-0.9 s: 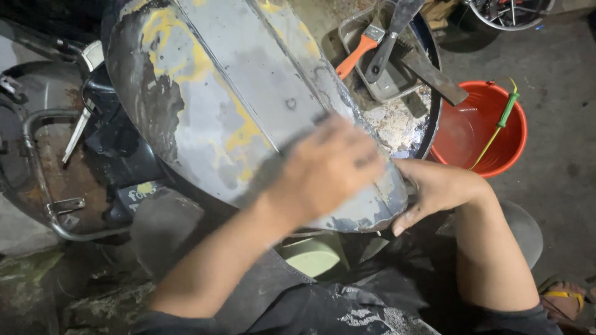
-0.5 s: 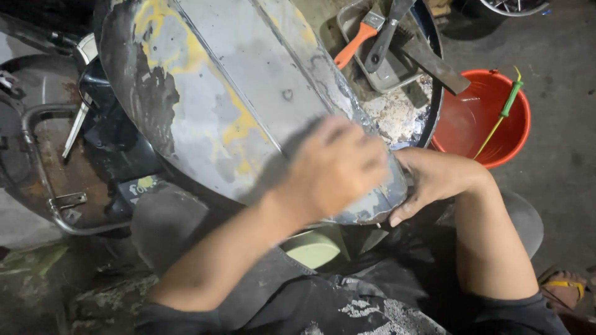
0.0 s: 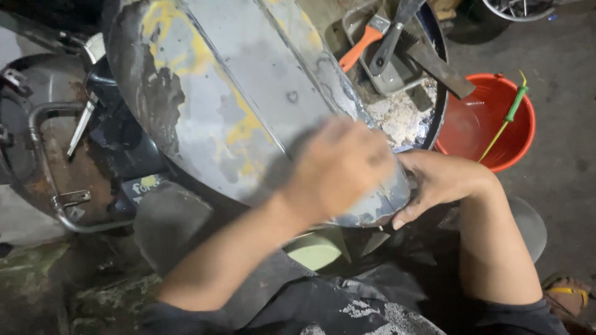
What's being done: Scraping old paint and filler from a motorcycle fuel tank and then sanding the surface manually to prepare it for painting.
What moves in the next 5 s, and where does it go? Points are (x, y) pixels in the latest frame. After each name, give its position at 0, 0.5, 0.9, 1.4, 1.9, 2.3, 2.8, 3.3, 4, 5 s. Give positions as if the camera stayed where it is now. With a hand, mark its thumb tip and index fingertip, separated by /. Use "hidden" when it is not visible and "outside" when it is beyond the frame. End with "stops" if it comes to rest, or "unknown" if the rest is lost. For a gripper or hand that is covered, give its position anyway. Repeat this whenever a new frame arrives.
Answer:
small piece of sandpaper: (339, 130) (363, 168) (339, 137) (352, 165) (329, 132) (358, 160) (338, 136) (370, 172) (353, 148) (350, 124)
left hand: (381, 156)/(381, 151) (407, 199)/(395, 205) (388, 161)/(377, 172) (401, 189)/(387, 199) (384, 155)/(367, 171) (404, 190)/(390, 204) (386, 159)/(380, 172) (415, 194)/(404, 214) (392, 160)/(387, 183) (383, 163)/(379, 167)
right hand: (404, 226)/(387, 192) (404, 227)/(392, 196) (404, 230)/(392, 195) (404, 228)/(398, 195) (405, 226)/(397, 195) (400, 229)/(398, 201) (402, 230)/(393, 199) (402, 224)/(397, 195) (408, 228)/(393, 184) (400, 226)/(375, 165)

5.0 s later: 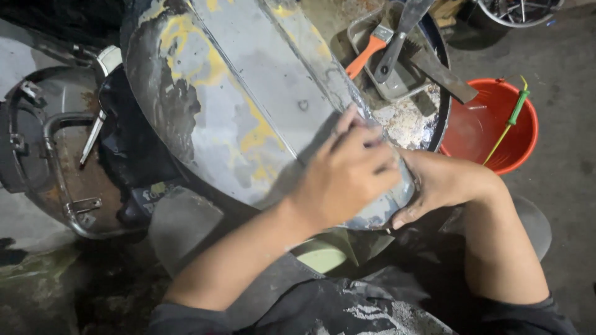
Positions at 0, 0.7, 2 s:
small piece of sandpaper: (356, 128) (387, 164) (364, 140)
left hand: (387, 165)/(384, 168) (412, 208)/(411, 206) (398, 182)/(393, 184)
right hand: (404, 228)/(379, 168) (408, 219)/(388, 180) (403, 232)/(381, 177)

